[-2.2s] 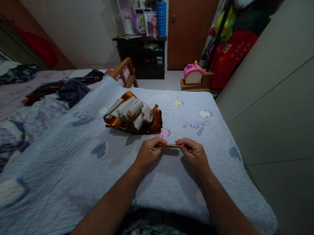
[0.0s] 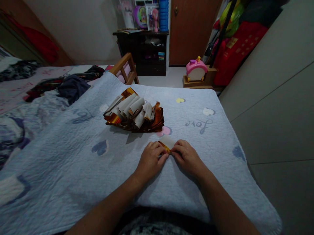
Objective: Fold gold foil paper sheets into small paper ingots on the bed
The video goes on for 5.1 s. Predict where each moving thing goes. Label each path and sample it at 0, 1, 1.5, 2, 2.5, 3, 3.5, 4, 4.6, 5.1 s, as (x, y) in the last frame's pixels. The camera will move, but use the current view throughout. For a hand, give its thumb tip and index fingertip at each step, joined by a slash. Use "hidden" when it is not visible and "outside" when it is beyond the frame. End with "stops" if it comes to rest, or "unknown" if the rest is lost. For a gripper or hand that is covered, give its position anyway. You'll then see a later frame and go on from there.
left hand: (167, 154)/(167, 156) (166, 151)/(164, 154) (165, 151)/(164, 154) (165, 151)/(163, 152) (165, 151)/(163, 153) (167, 151)/(164, 152) (167, 151)/(163, 152) (166, 151)/(163, 152) (165, 151)/(162, 139) (165, 153)/(158, 132)
right hand: (173, 152)/(171, 155) (174, 150)/(172, 153) (174, 150)/(173, 152) (173, 150)/(173, 150) (173, 150)/(173, 150) (173, 150)/(173, 150) (170, 150)/(173, 150) (173, 150)/(173, 149) (171, 150)/(172, 143) (171, 153)/(167, 140)

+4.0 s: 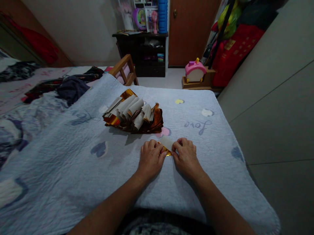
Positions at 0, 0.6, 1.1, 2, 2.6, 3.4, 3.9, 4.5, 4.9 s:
gold foil paper sheet: (167, 146) (166, 146) (166, 148) (166, 153) (168, 155) (168, 156) stops
left hand: (165, 152)/(163, 153) (164, 152)/(161, 140) (165, 154)/(157, 134) (161, 149)/(161, 142) (161, 152)/(168, 152) (166, 152)/(170, 146) stops
right hand: (173, 151)/(172, 151) (170, 151)/(171, 144) (170, 154)/(166, 141) (174, 151)/(171, 145) (175, 151)/(174, 144) (173, 146)/(171, 146) (172, 146)/(169, 146) (172, 147)/(167, 148) (172, 150)/(166, 150)

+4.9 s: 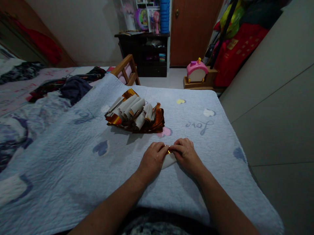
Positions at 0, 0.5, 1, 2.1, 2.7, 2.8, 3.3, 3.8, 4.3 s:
right hand: (173, 150)/(168, 150) (173, 151)/(168, 151) (173, 151)/(168, 151) (179, 152)/(170, 152) (181, 152)/(170, 151) (181, 152)/(170, 152) (185, 153)/(177, 157) (174, 150)/(175, 151) (187, 154)/(180, 155)

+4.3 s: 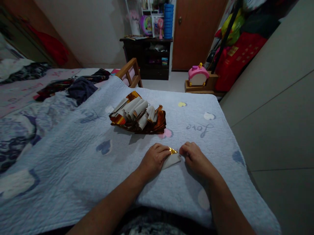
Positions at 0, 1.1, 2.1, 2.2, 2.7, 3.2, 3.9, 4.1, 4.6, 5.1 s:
gold foil paper sheet: (172, 157) (171, 159) (169, 158) (169, 157) (168, 159) (168, 163) (166, 158) (166, 159) (169, 153) (165, 149)
left hand: (169, 155)/(174, 153) (167, 154)/(174, 153) (167, 153)/(172, 152) (167, 153)/(172, 152) (166, 154)/(171, 153) (166, 154)/(170, 154) (165, 149)/(168, 150) (164, 150)/(169, 152) (167, 145)/(170, 146) (164, 141)/(167, 142)
right hand: (187, 156)/(180, 156) (186, 160)/(174, 157) (173, 152)/(174, 153) (173, 151)/(174, 154) (173, 152)/(173, 155) (172, 153)/(173, 151) (175, 152)/(172, 153) (175, 152)/(173, 153) (175, 148)/(175, 150) (166, 160)/(166, 156)

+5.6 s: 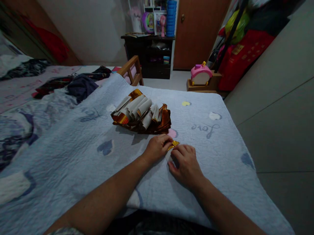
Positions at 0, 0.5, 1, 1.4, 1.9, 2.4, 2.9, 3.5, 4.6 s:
left hand: (171, 143)/(173, 144) (172, 141)/(173, 142) (170, 144)/(172, 144) (170, 147)/(171, 149) (169, 152)/(168, 154) (168, 154)/(169, 154) stops
right hand: (170, 161)/(170, 157) (174, 161)/(169, 153) (169, 160)/(169, 163) (171, 155)/(169, 155) (172, 154)/(173, 155) (172, 153)/(173, 155) (173, 152)/(174, 153) (173, 152)/(173, 155) (184, 153)/(184, 150)

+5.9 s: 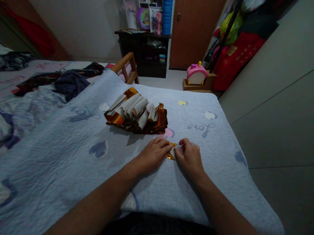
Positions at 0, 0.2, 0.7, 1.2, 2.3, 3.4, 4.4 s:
gold foil paper sheet: (173, 151) (174, 151) (174, 151) (174, 151) (172, 153) (170, 157) (170, 157)
left hand: (169, 154)/(174, 149) (170, 154)/(174, 149) (170, 154)/(176, 151) (169, 154)/(175, 150) (171, 147)/(170, 140) (169, 149)/(172, 148) (169, 149)/(172, 148)
right hand: (177, 148)/(179, 146) (179, 150)/(179, 146) (178, 148)/(178, 149) (180, 151)/(177, 146) (178, 147)/(178, 144) (177, 149)/(173, 150) (177, 149)/(173, 149)

